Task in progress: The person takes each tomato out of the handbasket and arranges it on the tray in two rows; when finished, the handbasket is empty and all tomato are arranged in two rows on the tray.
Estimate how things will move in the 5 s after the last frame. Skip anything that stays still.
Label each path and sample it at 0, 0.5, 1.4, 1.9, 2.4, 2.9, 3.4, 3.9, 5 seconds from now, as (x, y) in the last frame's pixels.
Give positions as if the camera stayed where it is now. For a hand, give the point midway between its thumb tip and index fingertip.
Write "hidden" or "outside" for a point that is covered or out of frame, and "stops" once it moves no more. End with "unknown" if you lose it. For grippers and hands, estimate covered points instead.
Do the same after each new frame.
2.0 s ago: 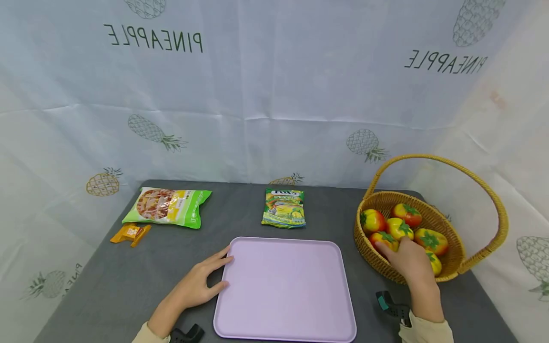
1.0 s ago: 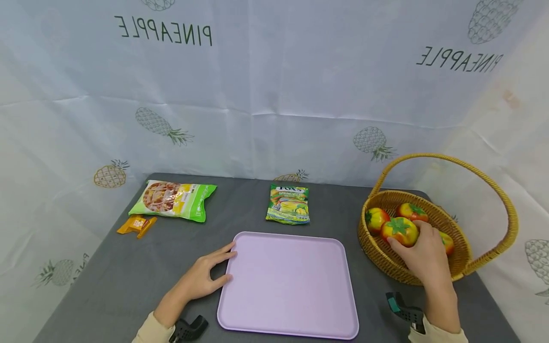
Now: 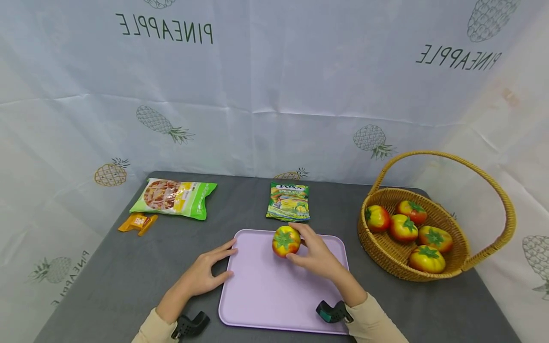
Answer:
red and yellow tomato: (287, 241) (264, 242) stops
red and yellow tomato: (377, 218) (377, 218) (377, 218) (377, 218) (377, 218) (376, 217) (374, 217) (374, 217) (356, 213)
right hand: (287, 242) (265, 241) (268, 236) (304, 224) (358, 211) (381, 215) (377, 218) (379, 218) (364, 216)

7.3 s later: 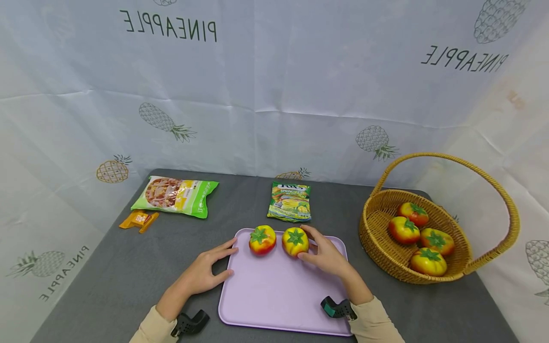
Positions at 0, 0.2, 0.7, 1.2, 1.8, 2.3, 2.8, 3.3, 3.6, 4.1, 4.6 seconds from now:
red and yellow tomato: (404, 231) (404, 231) (404, 231) (404, 231) (402, 230) (399, 227) (397, 223) (380, 219) (358, 226) (331, 238) (326, 242)
right hand: (299, 242) (302, 241) (329, 228) (383, 212) (414, 220) (405, 225) (401, 221) (386, 220) (363, 227) (332, 238) (326, 243)

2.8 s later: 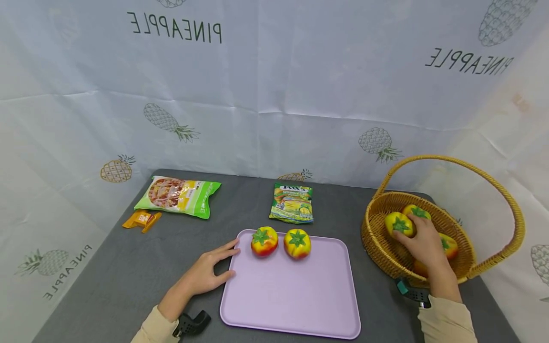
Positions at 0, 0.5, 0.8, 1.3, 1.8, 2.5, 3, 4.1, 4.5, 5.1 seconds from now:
red and yellow tomato: (400, 226) (383, 222) (360, 228) (333, 240) (328, 244) stops
right hand: (404, 224) (389, 222) (366, 229) (334, 240) (328, 245) (334, 240) (358, 233) (433, 245) (433, 256) (431, 261)

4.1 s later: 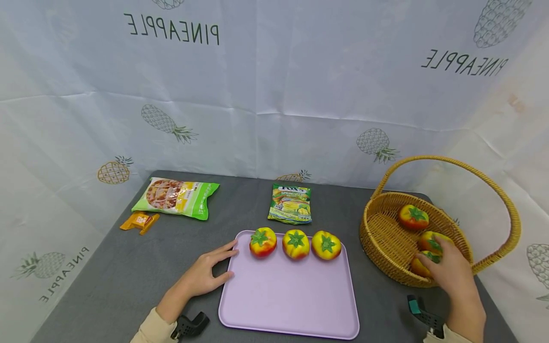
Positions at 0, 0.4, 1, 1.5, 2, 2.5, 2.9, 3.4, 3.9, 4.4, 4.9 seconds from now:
red and yellow tomato: (426, 265) (425, 264) (425, 264) (411, 250) (393, 235) (363, 233) (323, 245) (296, 255) (274, 271) (260, 277) (256, 276)
right hand: (431, 245) (431, 256) (428, 261) (412, 244) (397, 232) (365, 234) (322, 246) (292, 258) (269, 272) (254, 281) (252, 280)

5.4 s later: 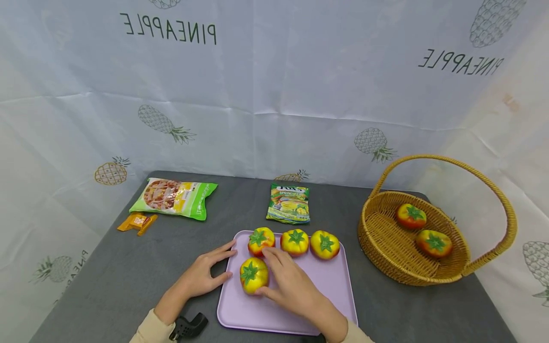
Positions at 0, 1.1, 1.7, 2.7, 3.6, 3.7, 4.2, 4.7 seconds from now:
red and yellow tomato: (412, 216) (412, 216) (410, 216) (404, 204) (349, 238) (340, 245) (297, 277) (295, 279)
right hand: (259, 273) (396, 200) (418, 203) (405, 202) (350, 239) (340, 246) (294, 280) (290, 281)

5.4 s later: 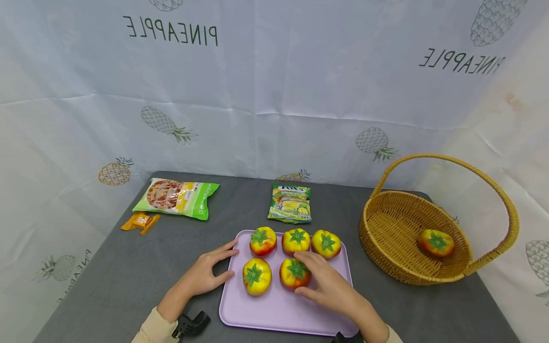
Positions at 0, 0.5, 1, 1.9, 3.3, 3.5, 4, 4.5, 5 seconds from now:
red and yellow tomato: (436, 243) (436, 243) (436, 243) (431, 240) (399, 235) (383, 240) (348, 264) (329, 277) (329, 278)
right hand: (295, 277) (323, 258) (381, 237) (437, 234) (401, 236) (386, 243) (349, 268) (328, 279) (328, 279)

